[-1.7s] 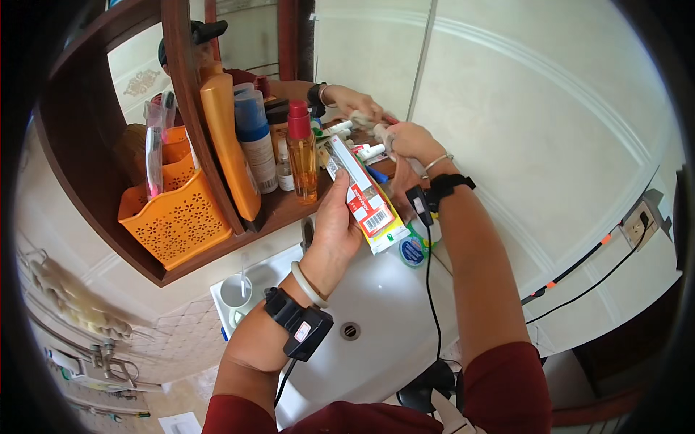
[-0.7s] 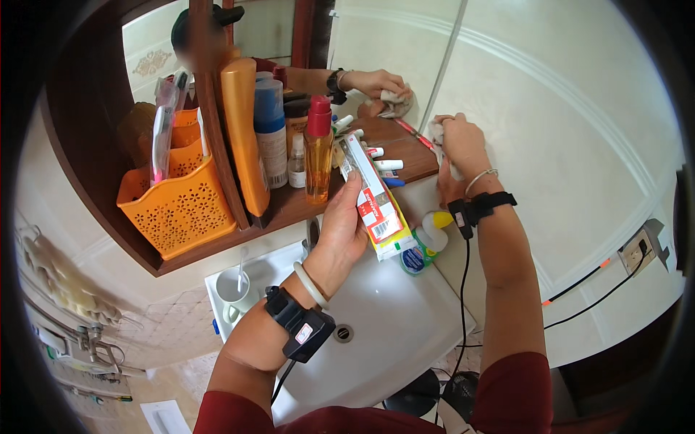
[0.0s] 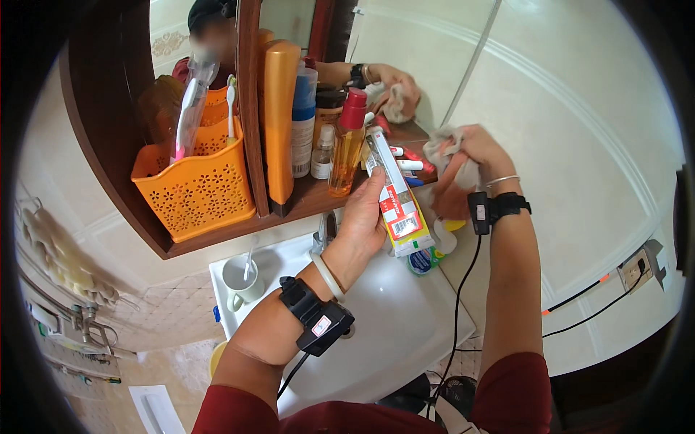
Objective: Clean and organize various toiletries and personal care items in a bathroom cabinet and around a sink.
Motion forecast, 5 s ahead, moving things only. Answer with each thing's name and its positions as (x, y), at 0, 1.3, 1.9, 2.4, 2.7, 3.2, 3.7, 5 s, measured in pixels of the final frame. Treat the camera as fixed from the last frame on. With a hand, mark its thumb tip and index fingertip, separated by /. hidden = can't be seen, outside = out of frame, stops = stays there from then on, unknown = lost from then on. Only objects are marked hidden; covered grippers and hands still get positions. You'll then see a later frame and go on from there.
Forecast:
beige and orange cleaning cloth: (451, 171) (438, 173) (488, 187) (445, 247) (420, 304) (424, 276) (429, 283) (419, 257)
red and white toothpaste box: (393, 190) (387, 189) (383, 181) (381, 184) (422, 212) (440, 194) (470, 182) (431, 149)
green and yellow toothbrush pack: (416, 230) (412, 228) (408, 224) (399, 225) (443, 244) (405, 184) (444, 184) (443, 142)
left hand: (378, 169)/(397, 170) (373, 167)/(393, 170) (370, 160)/(389, 159) (369, 163)/(394, 165) (407, 185)/(426, 192) (435, 184)/(435, 182) (459, 200)/(428, 174) (439, 205)/(431, 186)
right hand: (448, 141)/(441, 144) (435, 140)/(439, 142) (522, 162)/(523, 145) (459, 238)/(439, 214) (423, 236)/(424, 216) (492, 215)/(467, 203) (504, 198)/(489, 194) (442, 170)/(452, 159)

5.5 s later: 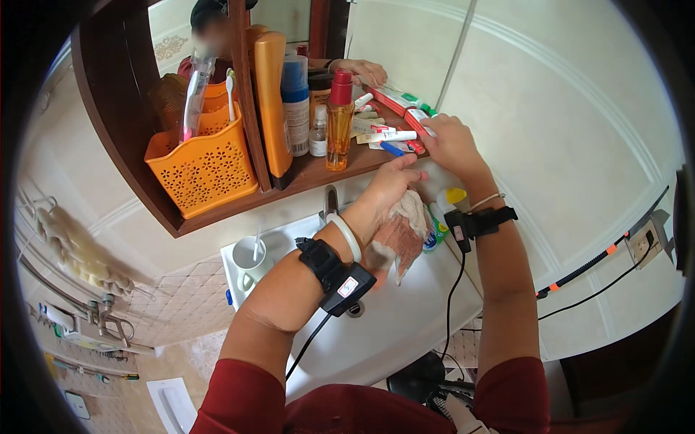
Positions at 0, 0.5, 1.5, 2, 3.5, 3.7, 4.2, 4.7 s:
beige and orange cleaning cloth: (400, 233) (393, 231) (382, 228) (379, 228) (353, 236) (326, 314) (316, 395) (310, 400)
red and white toothpaste box: (419, 123) (423, 114) (427, 132) (418, 116) hidden (427, 140) stops
green and yellow toothbrush pack: (430, 112) (462, 147) stops
small tube with blue cap: (392, 149) (392, 149) (392, 149) (392, 149) (398, 149) (391, 146) (400, 125) hidden
left hand: (419, 174)/(418, 158) (417, 172)/(416, 159) (405, 169)/(405, 157) (402, 171)/(404, 160) (345, 152)/(352, 130) (299, 231)/(307, 215) (320, 354)/(330, 355) (296, 372)/(305, 386)
right hand: (426, 139)/(426, 126) (403, 138)/(400, 128) (436, 129)/(445, 129) (416, 134)/(417, 131) (394, 139)/(385, 126) (392, 136)/(391, 133) (408, 131)/(403, 125) (403, 110)/(401, 103)

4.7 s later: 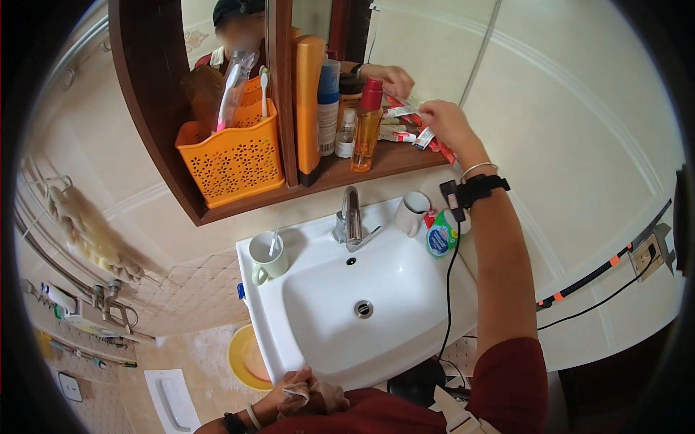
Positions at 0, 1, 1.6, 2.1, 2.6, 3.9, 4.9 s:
beige and orange cleaning cloth: (315, 396) (320, 389) (320, 391) (320, 393) (317, 392) (387, 236) (500, 223)
bunch of small white tubes: (399, 136) (388, 136) (395, 135) (394, 137) (388, 136) (418, 155) (431, 130)
left hand: (304, 367)/(311, 382) (318, 370)/(319, 380) (324, 383)/(322, 383) (322, 388)/(321, 383) (321, 371)/(323, 382) (360, 157)/(370, 158) (426, 138)/(434, 125)
right hand: (424, 118)/(421, 111) (402, 139)/(393, 137) (416, 141)/(404, 138) (413, 146)/(408, 148) (394, 141)/(399, 138) (393, 276)/(416, 210) (494, 218)/(504, 197)

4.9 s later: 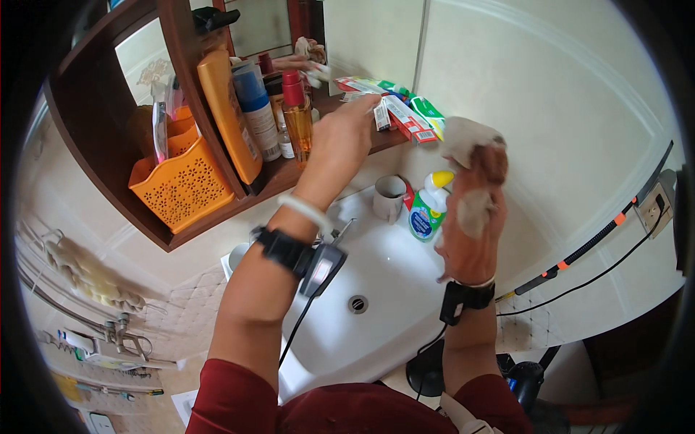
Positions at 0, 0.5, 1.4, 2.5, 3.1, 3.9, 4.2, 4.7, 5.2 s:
beige and orange cleaning cloth: (472, 195) (352, 143) (365, 151) (359, 171) (358, 173) (386, 205) (364, 255) (398, 243) (432, 241)
bunch of small white tubes: (371, 109) (299, 231) (306, 189) (306, 191) (302, 192) (316, 194) (343, 194) (356, 117) (363, 112)
left hand: (367, 119)/(373, 103) (288, 240)/(295, 223) (297, 186)/(305, 174) (297, 185)/(305, 173) (292, 184)/(302, 172) (297, 188)/(307, 173) (326, 193)/(329, 175) (368, 135)/(376, 120) (406, 152)/(395, 106)
right hand: (464, 191)/(472, 165) (338, 130)/(349, 104) (356, 128)/(353, 116) (343, 133)/(334, 125) (352, 138)/(350, 128) (399, 190)/(392, 166) (385, 214)/(379, 191) (414, 229)/(399, 213) (450, 228)/(428, 215)

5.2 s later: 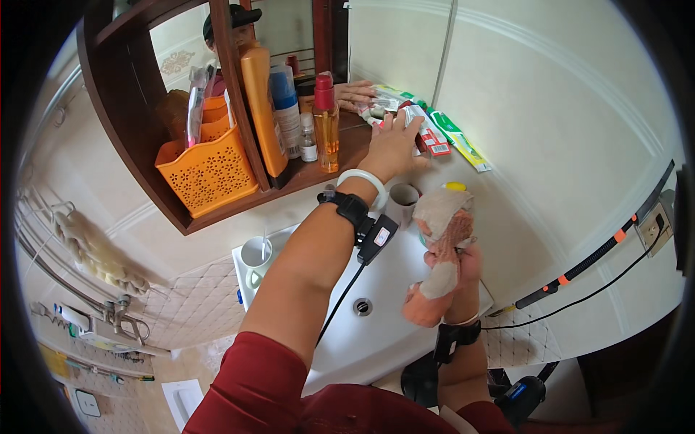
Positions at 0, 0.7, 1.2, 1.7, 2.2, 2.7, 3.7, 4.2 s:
beige and orange cleaning cloth: (442, 247) (483, 238) (466, 243) (415, 237) (411, 283) (400, 286) (425, 252) (391, 187)
bunch of small white tubes: (386, 120) (390, 134) stops
amber bottle with red cap: (327, 126) (327, 126) (334, 120) (407, 205) (405, 235) (374, 256) (380, 95) (367, 94)
left hand: (423, 162)/(415, 117) (357, 118)/(317, 74) (348, 134)/(325, 92) (413, 253)/(400, 189) (396, 258)/(393, 209) (346, 263)/(376, 232) (388, 93)/(366, 90) (378, 107)/(352, 86)
right hand: (459, 236)/(440, 223) (520, 235)/(498, 201) (504, 217)/(493, 199) (396, 239)/(427, 195) (416, 254)/(416, 218) (393, 273)/(393, 239) (446, 219)/(433, 209) (392, 148)/(386, 141)

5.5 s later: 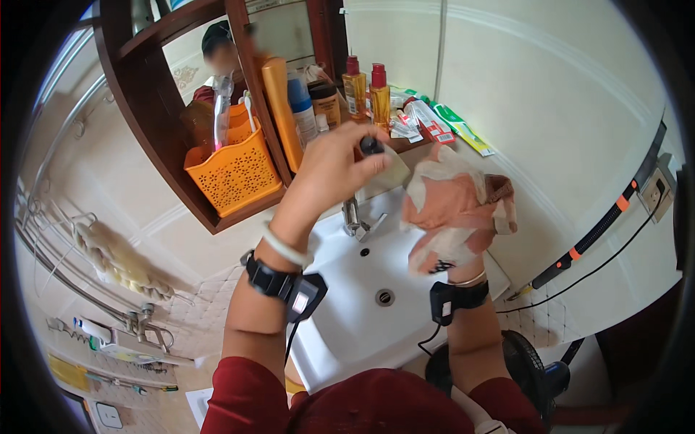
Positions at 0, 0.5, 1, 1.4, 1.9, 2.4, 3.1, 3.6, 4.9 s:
beige and orange cleaning cloth: (456, 208) (417, 258) (365, 298) (343, 327) (304, 353) (321, 335) (353, 318) (308, 342) (440, 252)
frosted bottle with black cap: (386, 163) (380, 228) (357, 260) (337, 312) (288, 329) (288, 327) (315, 312) (284, 322) (366, 120)
left hand: (382, 161)/(378, 138) (388, 251)/(374, 210) (356, 277)/(352, 239) (330, 329)/(341, 295) (293, 342)/(291, 315) (306, 350)/(289, 303) (314, 326)/(315, 266) (297, 340)/(296, 303) (373, 122)/(360, 103)
right hand: (473, 189)/(437, 169) (435, 258)/(422, 222) (352, 269)/(358, 240) (353, 279)/(341, 270) (306, 327)/(299, 305) (322, 308)/(314, 295) (342, 302)/(330, 284) (312, 307)/(305, 296) (469, 249)/(446, 230)

